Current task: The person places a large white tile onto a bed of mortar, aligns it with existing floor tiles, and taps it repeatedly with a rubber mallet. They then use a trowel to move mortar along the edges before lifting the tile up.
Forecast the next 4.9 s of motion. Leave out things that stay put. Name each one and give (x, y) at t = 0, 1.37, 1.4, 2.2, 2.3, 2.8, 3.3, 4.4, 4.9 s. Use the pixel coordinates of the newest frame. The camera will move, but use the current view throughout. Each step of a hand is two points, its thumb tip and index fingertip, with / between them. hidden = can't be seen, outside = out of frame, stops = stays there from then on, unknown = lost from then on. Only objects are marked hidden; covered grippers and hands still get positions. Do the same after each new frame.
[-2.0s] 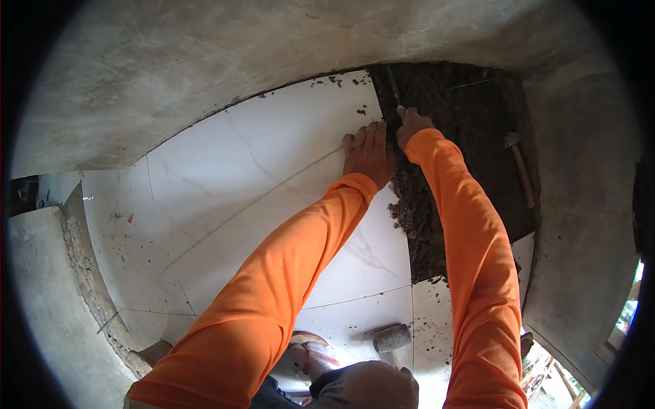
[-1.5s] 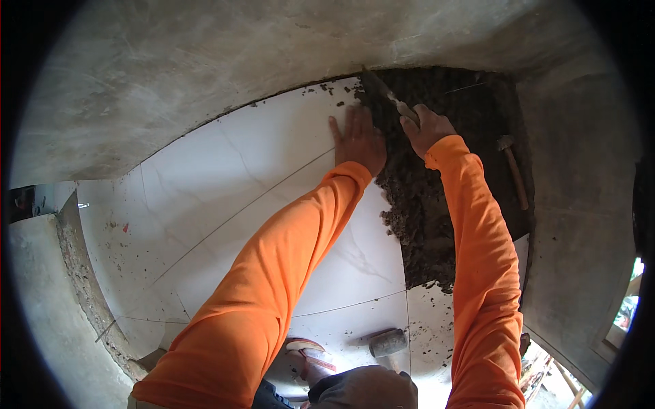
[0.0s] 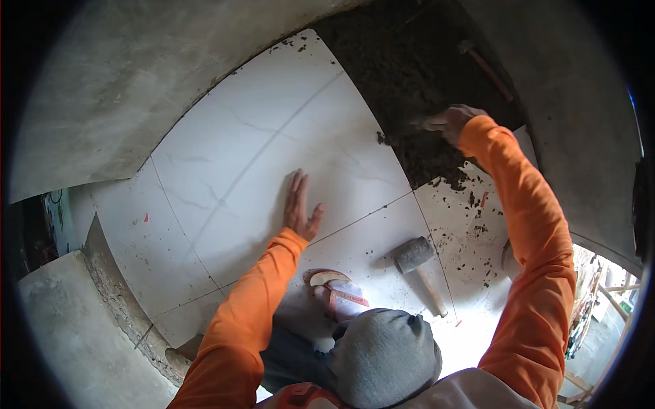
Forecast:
small metal scraper trowel: (418, 123) (435, 151) (426, 163) (452, 129) (456, 142) (463, 152) stops
rubber mallet with wooden handle: (418, 264) (418, 264) (418, 264) (418, 264) (418, 264) (418, 264) (324, 188) (286, 170) (295, 145)
left hand: (323, 206)/(305, 176) (319, 258)/(303, 235) (330, 252)/(317, 227) (332, 255)/(318, 231) (276, 253)/(251, 242) (207, 251)/(192, 263) (241, 275)/(218, 261) (216, 227)/(196, 223) (208, 196)/(187, 193)
right hand: (450, 128)/(433, 123) (452, 193)/(456, 180) (443, 200)/(446, 187) (444, 132)/(448, 128) (461, 142)/(469, 133) (417, 270)/(428, 253) (355, 265)/(360, 259) (319, 218)/(324, 221) (296, 194)/(311, 204)

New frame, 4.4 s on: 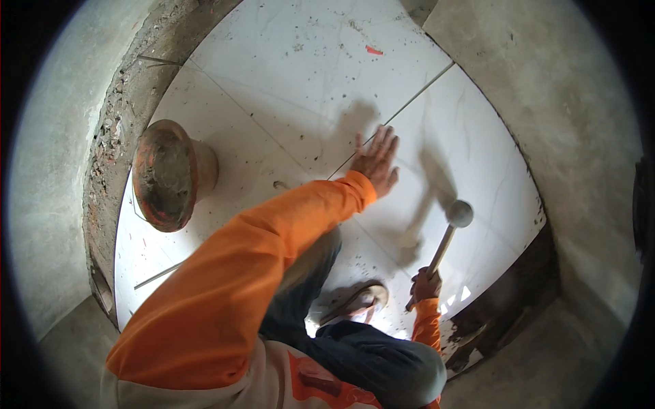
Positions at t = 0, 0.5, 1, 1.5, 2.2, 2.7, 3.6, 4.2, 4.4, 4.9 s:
rubber mallet with wooden handle: (453, 226) (478, 238) (459, 229) (470, 225) (478, 231) (482, 225) (501, 225) (507, 203) (499, 192) (496, 206)
left hand: (396, 168)/(393, 137) (429, 154)/(426, 122) unknown
right hand: (425, 269)/(422, 272) (443, 249)/(439, 265) (438, 253)/(435, 265) (441, 243)/(440, 257) (442, 244)/(440, 255) (449, 236)/(449, 242) (454, 226)/(455, 234) (460, 218)/(459, 226) (457, 220)/(456, 233) (453, 226)/(451, 237)

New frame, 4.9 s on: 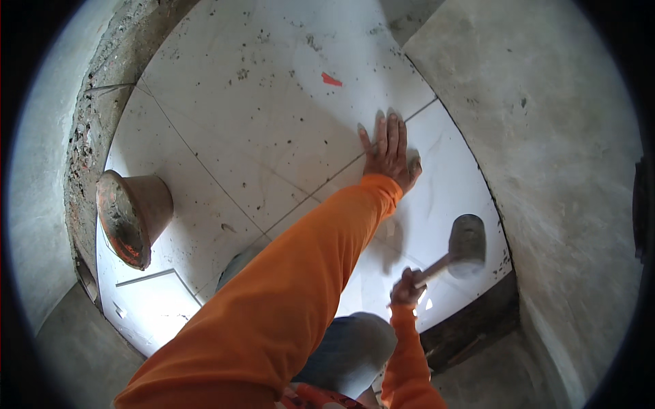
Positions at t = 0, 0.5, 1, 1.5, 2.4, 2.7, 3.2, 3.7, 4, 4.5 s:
rubber mallet with wooden handle: (455, 255) (444, 243) (420, 255) (419, 272) (408, 292) (407, 262) (417, 268) (403, 245) (423, 281) (395, 250)
right hand: (404, 271)/(400, 281) (401, 269)/(401, 280) (390, 285)/(389, 292) (383, 285)/(385, 290) (373, 297)/(380, 298) (389, 295)/(387, 303) (388, 295)/(388, 306) (377, 287)/(378, 297) (392, 286)/(388, 298) (377, 289)/(380, 292)

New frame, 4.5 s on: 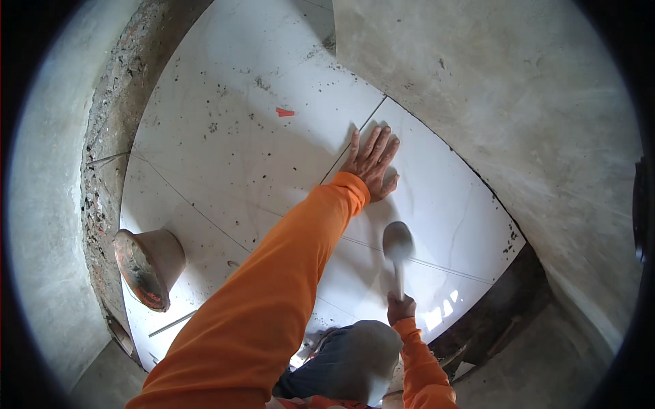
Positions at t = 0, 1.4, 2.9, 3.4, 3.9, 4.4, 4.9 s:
rubber mallet with wooden handle: (398, 253) (462, 262) (418, 267) (456, 274) (452, 260) (414, 327) (381, 371)
left hand: (395, 177)/(396, 140) (392, 160)/(386, 128) (365, 184)/(361, 156) (363, 187)/(356, 157) (357, 185)/(349, 152) (332, 221)/(339, 195) (321, 243)/(334, 224)
right hand: (388, 295)/(393, 297) (427, 285)/(426, 296) (418, 276)/(416, 261) (430, 290)/(430, 295) (429, 291)/(429, 303) (364, 371)/(361, 379) (376, 370)/(383, 376)

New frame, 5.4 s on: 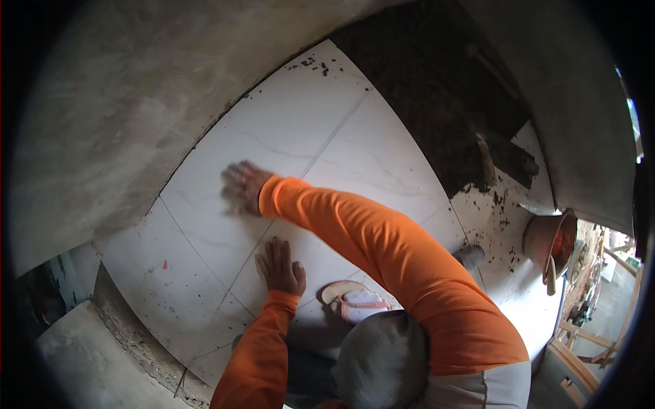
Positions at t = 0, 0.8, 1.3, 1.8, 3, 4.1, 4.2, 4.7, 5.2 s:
small metal scraper trowel: (484, 153) (484, 153) (484, 153) (484, 153) (484, 153) (484, 153) (484, 153) (529, 167) (175, 209)
left hand: (298, 264)/(285, 244) (301, 270)/(287, 250) (301, 269)/(287, 250) (300, 267)/(286, 247) (357, 329)/(353, 322) (255, 316)/(250, 308) (250, 314)/(244, 308) (255, 301)/(248, 298) (277, 284)/(257, 278)
right hand: (242, 209)/(230, 183) (396, 69)/(387, 61) (415, 67)/(412, 57) (388, 47)/(391, 35) (411, 295)/(403, 281) (504, 174)/(515, 169) (484, 153)/(494, 143) (499, 143)/(511, 142) (214, 188)/(228, 180)

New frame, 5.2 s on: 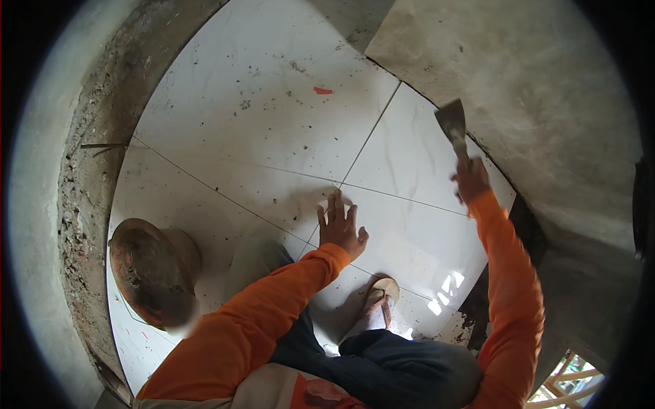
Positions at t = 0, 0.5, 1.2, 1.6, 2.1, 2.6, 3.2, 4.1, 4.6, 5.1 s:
small metal scraper trowel: (455, 131) (398, 90) (381, 126) (371, 114) (341, 154) (372, 152) (361, 169) (328, 213) (323, 234) (307, 240)
left hand: (360, 230)/(352, 207) (370, 232)/(359, 209) (381, 236)/(362, 209) (346, 224)/(341, 207) (207, 197)/(185, 197) (233, 199)/(206, 195) stops
right hand: (458, 159)/(461, 168) (388, 117)/(401, 119) (363, 155)/(379, 157) (357, 152)/(365, 155) (334, 177)/(347, 167) (358, 188)/(367, 184) (355, 198)/(359, 201) (339, 231)/(349, 236) (321, 257)/(332, 251) (314, 277)/(323, 266)

